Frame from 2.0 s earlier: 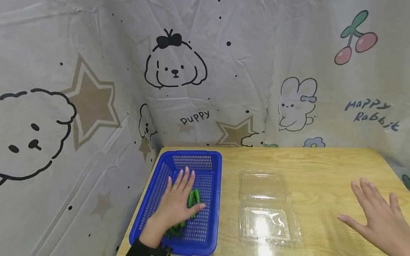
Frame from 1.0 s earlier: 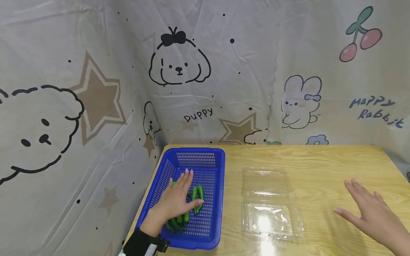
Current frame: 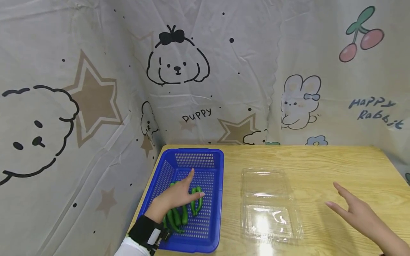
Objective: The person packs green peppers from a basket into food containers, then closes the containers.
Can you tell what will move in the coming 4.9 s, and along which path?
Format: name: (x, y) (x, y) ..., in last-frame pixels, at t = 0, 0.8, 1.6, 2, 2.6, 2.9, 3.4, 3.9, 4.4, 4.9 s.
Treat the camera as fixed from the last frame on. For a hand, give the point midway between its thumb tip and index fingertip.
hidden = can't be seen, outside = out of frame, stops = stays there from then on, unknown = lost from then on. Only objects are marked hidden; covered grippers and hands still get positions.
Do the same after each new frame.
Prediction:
right hand: (322, 189) (309, 191) (295, 192) (293, 192) (287, 191) (286, 189) (282, 189) stops

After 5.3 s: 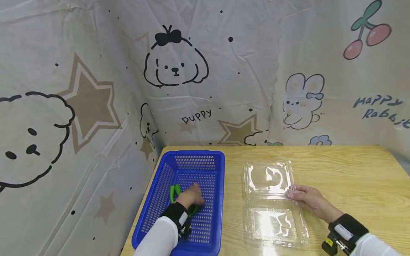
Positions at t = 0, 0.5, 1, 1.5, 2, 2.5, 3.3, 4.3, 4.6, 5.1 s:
pair of green peppers: (195, 207) (195, 208) (194, 208) (194, 209) (194, 209) (195, 204) (195, 197) (208, 199) (218, 202) (237, 204)
left hand: (196, 195) (196, 195) (195, 195) (195, 196) (195, 196) (196, 194) (194, 189) (207, 193) (217, 196) (233, 202)

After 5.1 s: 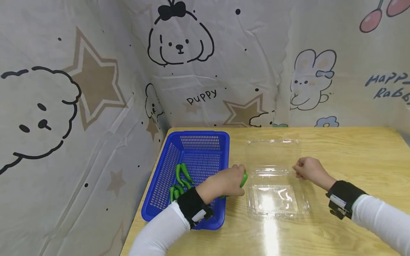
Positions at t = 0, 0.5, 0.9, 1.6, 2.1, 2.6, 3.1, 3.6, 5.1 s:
pair of green peppers: (240, 183) (257, 182) (263, 181) (276, 188) (282, 195) (275, 202) (273, 207) (274, 209) (271, 205)
left hand: (237, 181) (250, 182) (256, 182) (268, 189) (274, 195) (267, 200) (265, 203) (269, 203) (273, 195)

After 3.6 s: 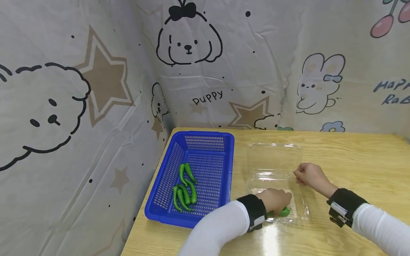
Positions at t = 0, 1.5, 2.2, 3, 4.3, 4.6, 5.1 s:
left hand: (273, 206) (278, 198) (251, 176) (226, 165) (189, 162) (186, 162) (187, 166)

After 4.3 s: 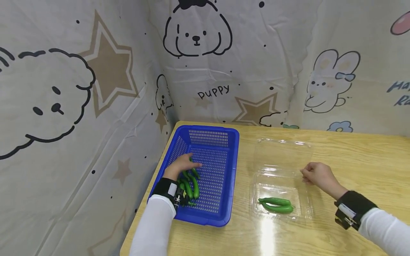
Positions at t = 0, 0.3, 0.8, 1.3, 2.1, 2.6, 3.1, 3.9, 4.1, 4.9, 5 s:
pair of green peppers: (190, 171) (190, 171) (194, 172) (197, 172) (197, 168) (195, 165) (199, 162) (218, 164) (223, 163) (246, 173) (249, 175)
left hand: (193, 157) (189, 157) (190, 162) (193, 163) (193, 159) (193, 158) (196, 157) (213, 159) (217, 160) (235, 171) (238, 173)

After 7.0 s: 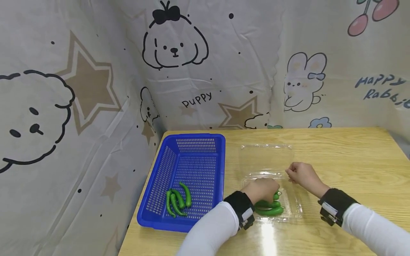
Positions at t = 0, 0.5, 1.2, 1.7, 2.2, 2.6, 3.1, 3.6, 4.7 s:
left hand: (264, 195) (264, 194) (265, 198) (266, 198) (268, 196) (262, 189) (248, 181) (231, 173) (195, 170)

